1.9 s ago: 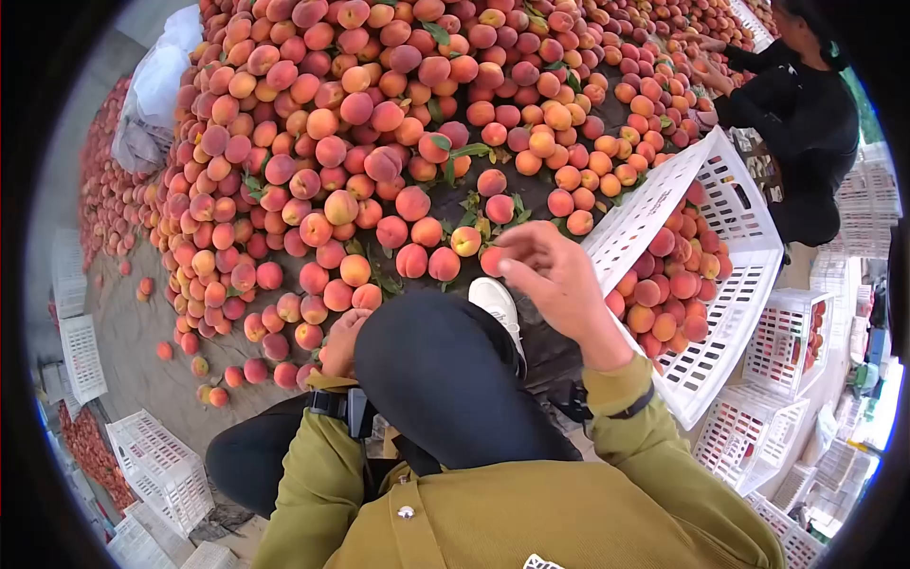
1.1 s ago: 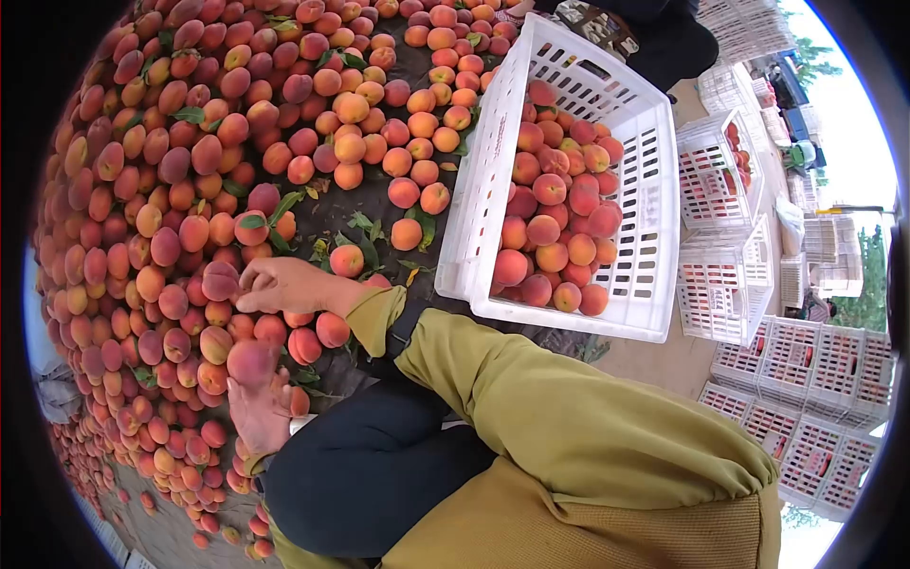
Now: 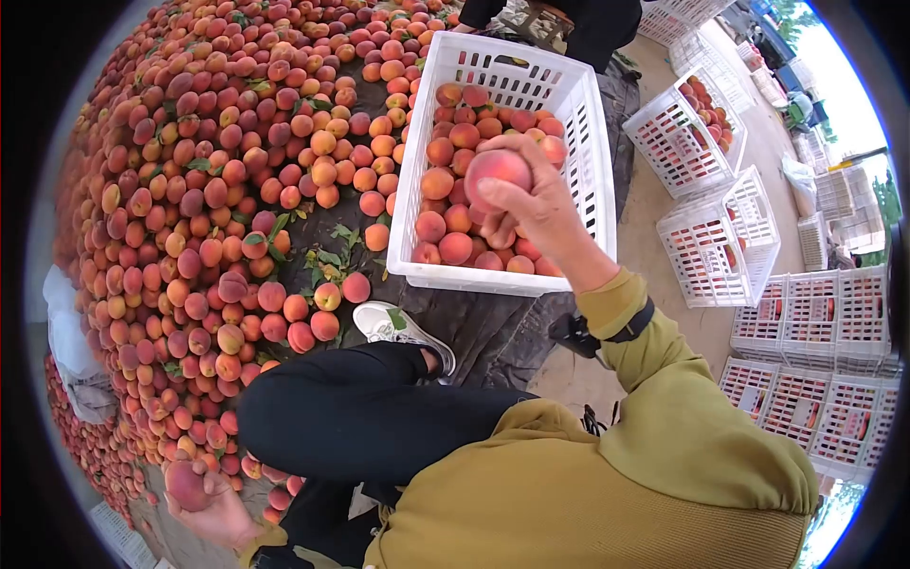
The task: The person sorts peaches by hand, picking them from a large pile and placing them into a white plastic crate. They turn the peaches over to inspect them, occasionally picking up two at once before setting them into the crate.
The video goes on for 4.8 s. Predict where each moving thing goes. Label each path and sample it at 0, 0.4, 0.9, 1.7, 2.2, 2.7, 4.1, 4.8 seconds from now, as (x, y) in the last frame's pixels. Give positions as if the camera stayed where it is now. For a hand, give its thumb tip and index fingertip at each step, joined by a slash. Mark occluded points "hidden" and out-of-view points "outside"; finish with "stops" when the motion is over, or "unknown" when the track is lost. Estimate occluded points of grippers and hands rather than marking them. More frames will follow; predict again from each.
dark red peach: (498, 178) (485, 241) stops
red and orange peach: (186, 485) (200, 429) (523, 224) (517, 150) (524, 163) (531, 175) (513, 200) hidden
left hand: (171, 491)/(169, 462) (170, 438)/(173, 396) (309, 360)/(295, 333) (310, 345)/(305, 332) (317, 354)/(310, 341) (321, 351)/(315, 343) (306, 359)/(301, 350) (187, 386)/(192, 374)
right hand: (485, 186)/(487, 152) (466, 259)/(470, 219) (516, 240)/(516, 212) (511, 138)/(504, 136) (545, 154)/(510, 152) (554, 173)/(522, 158) (504, 203)/(528, 179) (303, 286)/(300, 262)

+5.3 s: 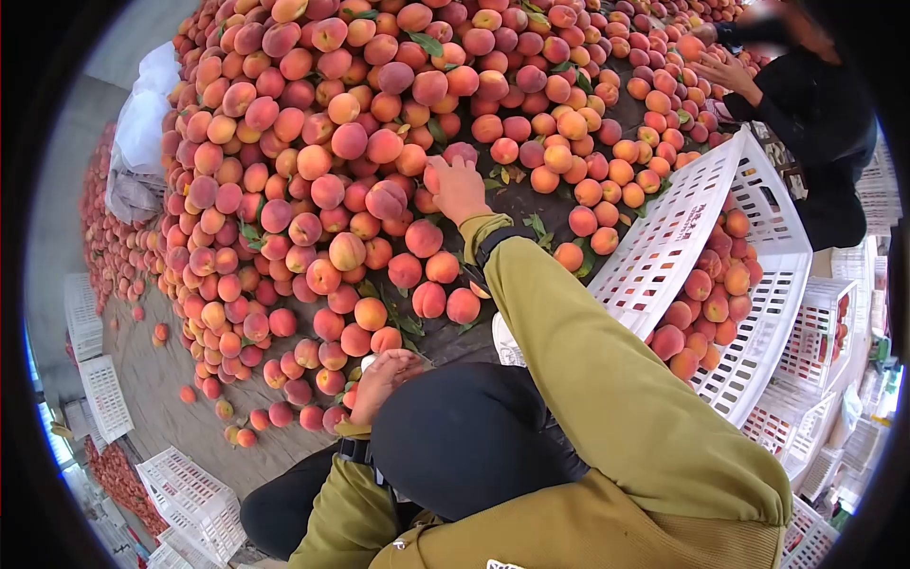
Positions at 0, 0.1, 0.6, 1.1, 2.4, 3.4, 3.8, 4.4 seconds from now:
peach with green leaves: (435, 176) (439, 197) (402, 320) (276, 356) (718, 344) (701, 375) stops
orange-red peach: (442, 266) (442, 266) (442, 266) (442, 266) (442, 266) (442, 266) (438, 267) (572, 257)
left hand: (402, 359)/(409, 356) (394, 335)/(403, 331) (384, 304)/(399, 300) (251, 353)/(268, 331) (416, 507)/(424, 455) (390, 396)/(390, 387) (393, 373)/(396, 371) (376, 327)/(375, 321)
right hand: (434, 190)/(435, 162) (438, 212)/(442, 179) (471, 265)/(464, 236) (576, 358)/(551, 307) (762, 364)/(751, 338) (504, 332)/(502, 316) (444, 283)/(448, 258) (582, 240)/(578, 235)

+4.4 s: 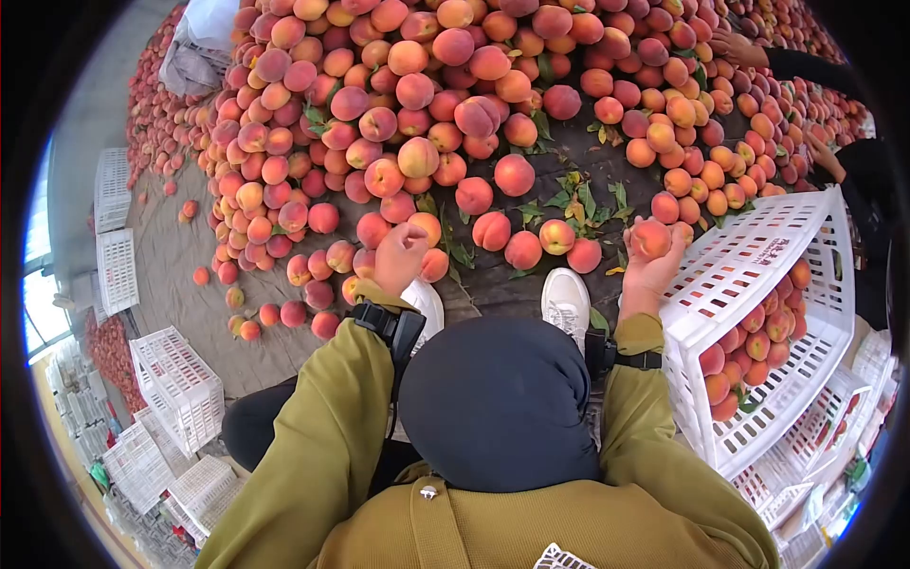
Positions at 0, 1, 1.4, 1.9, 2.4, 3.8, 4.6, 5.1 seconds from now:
orange-red peach: (651, 239) (636, 235) (631, 199) (812, 353) hidden hidden hidden hidden
orange-red peach: hidden (617, 262) (672, 297) (772, 376) hidden hidden hidden hidden
pinkish red peach: (384, 178) (384, 177) (427, 179) (295, 236) (408, 356) hidden hidden hidden
purplish red peach: hidden hidden hidden hidden hidden (386, 150) (401, 172) (413, 187)
left hand: (427, 246)/(427, 240) (433, 195)/(439, 176) (440, 189)/(427, 158) (267, 237)/(287, 217) (397, 499)/(388, 289) (452, 302)/(451, 292) (463, 160)/(453, 132) (394, 170)/(417, 162)
right hand: (669, 225)/(663, 219) (618, 230)/(646, 236) (614, 213)/(647, 183) (817, 361)/(814, 334) (743, 436)/(744, 388) (483, 171)/(480, 150) (481, 165)/(501, 135) (634, 153)/(571, 142)

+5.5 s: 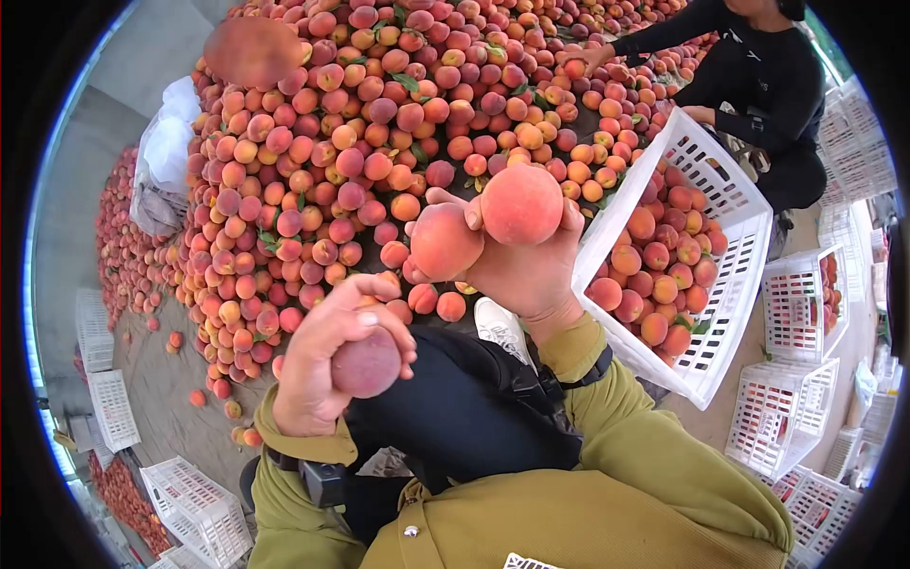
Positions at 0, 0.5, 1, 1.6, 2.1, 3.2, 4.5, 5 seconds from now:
large coral peach: (522, 205) (667, 284) (733, 326) hidden hidden hidden hidden hidden
red and orange peach: (446, 240) (510, 290) (501, 254) (524, 263) (559, 277) (631, 261) hidden hidden
purplish red peach: (365, 360) (513, 362) (530, 335) (562, 343) (604, 347) (660, 304) hidden hidden
left hand: (361, 305)/(390, 299) (531, 286)/(560, 297) (548, 270)/(560, 257) (579, 265)/(590, 275) (633, 338)/(622, 272) (595, 321)/(594, 307) (387, 251)/(371, 243) (411, 236)/(396, 231)
right hand: (580, 193)/(489, 188) (704, 309)/(632, 238) (748, 320)/(725, 307) (860, 290)/(849, 277) (630, 304)/(594, 264) (652, 318)/(652, 288) (633, 316)/(633, 327) (637, 321)/(639, 323)

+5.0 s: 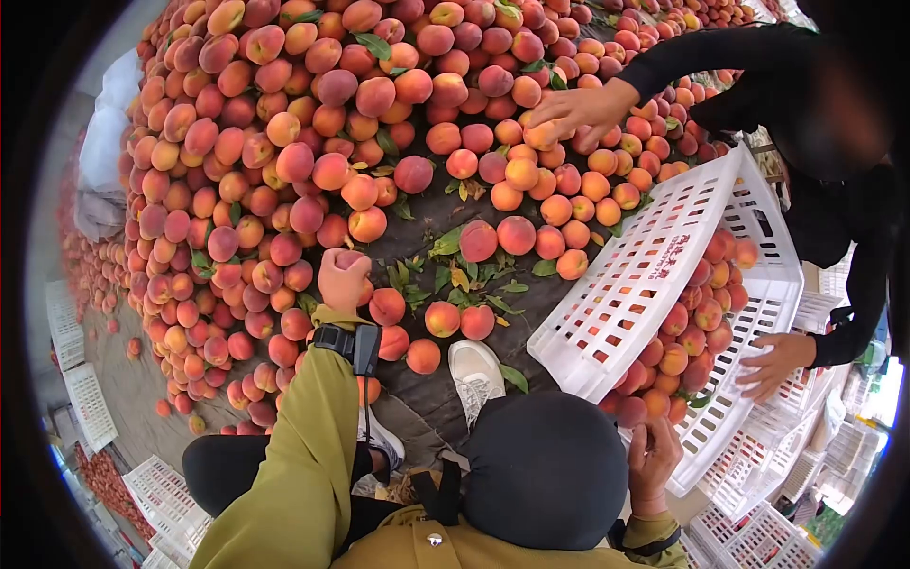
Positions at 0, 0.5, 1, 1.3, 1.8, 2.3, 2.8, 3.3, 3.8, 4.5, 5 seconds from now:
red peach: hidden hidden (368, 202) (729, 408) (667, 459) (732, 407) (789, 481) hidden hidden hidden hidden
deep pink peach: hidden hidden (363, 242) (613, 510) (623, 500) (647, 449) (711, 481) (736, 406) (640, 348) hidden hidden
large red peach: (516, 235) (516, 235) (516, 235) (516, 235) (516, 235) (516, 235) (516, 235) (516, 235) (516, 235) (516, 235) (438, 263)
left hand: (372, 262)/(353, 252) (334, 236)/(313, 198) (359, 198)/(352, 184) (784, 420)/(750, 331) (682, 472)/(688, 415) (685, 435)/(673, 397) (694, 521)/(731, 434) (694, 471)/(739, 425) (674, 441)/(688, 403) (282, 309)/(282, 298) (139, 428)/(140, 410)
right hand: (642, 426)/(643, 428) (642, 427)/(643, 430) (646, 429)/(652, 435) (649, 434)/(655, 440) (690, 460)/(674, 426) (750, 405)/(739, 382) (789, 494)/(791, 475) (727, 430)/(731, 384) (630, 363)/(635, 345) (625, 424)/(648, 389) (519, 212)/(541, 203)

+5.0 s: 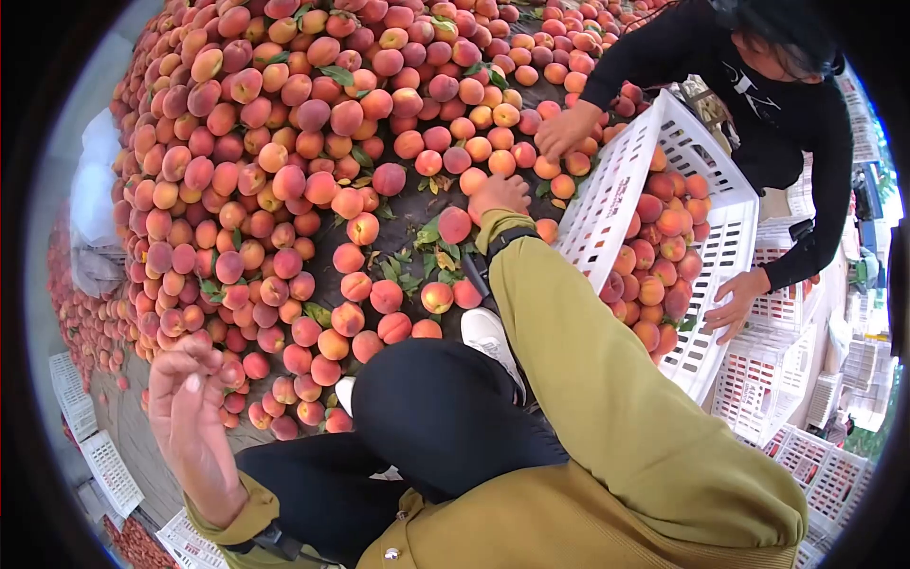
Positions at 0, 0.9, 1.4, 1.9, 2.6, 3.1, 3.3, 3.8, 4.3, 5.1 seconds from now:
large red peach: (424, 245) (251, 343) (243, 351) (266, 342) (473, 343) (593, 323) (591, 323) (591, 323) (591, 323) hidden
coral red peach: hidden (407, 144) (409, 156) (360, 90) (745, 382) (711, 334) (720, 350) (786, 394) hidden hidden
red and yellow peach: hidden hidden hidden (326, 143) (713, 383) (685, 352) hidden hidden hidden hidden
left hand: (190, 378)/(191, 361) (210, 292)/(229, 286) (197, 297)/(226, 288) (203, 334)/(228, 325) (591, 526)/(608, 373) (638, 367)/(644, 340) (625, 354)/(627, 333) (641, 336)/(647, 329) (437, 297)/(450, 270) (310, 393)/(311, 390)
right hand: (483, 192)/(500, 181) (409, 141)/(429, 124) (401, 170)/(424, 145) (389, 46)/(337, 68) (764, 389)/(746, 361) (728, 336)/(716, 312) (736, 353)/(719, 331) (801, 399)/(791, 384) (677, 340)/(675, 322) (635, 316)/(647, 279)

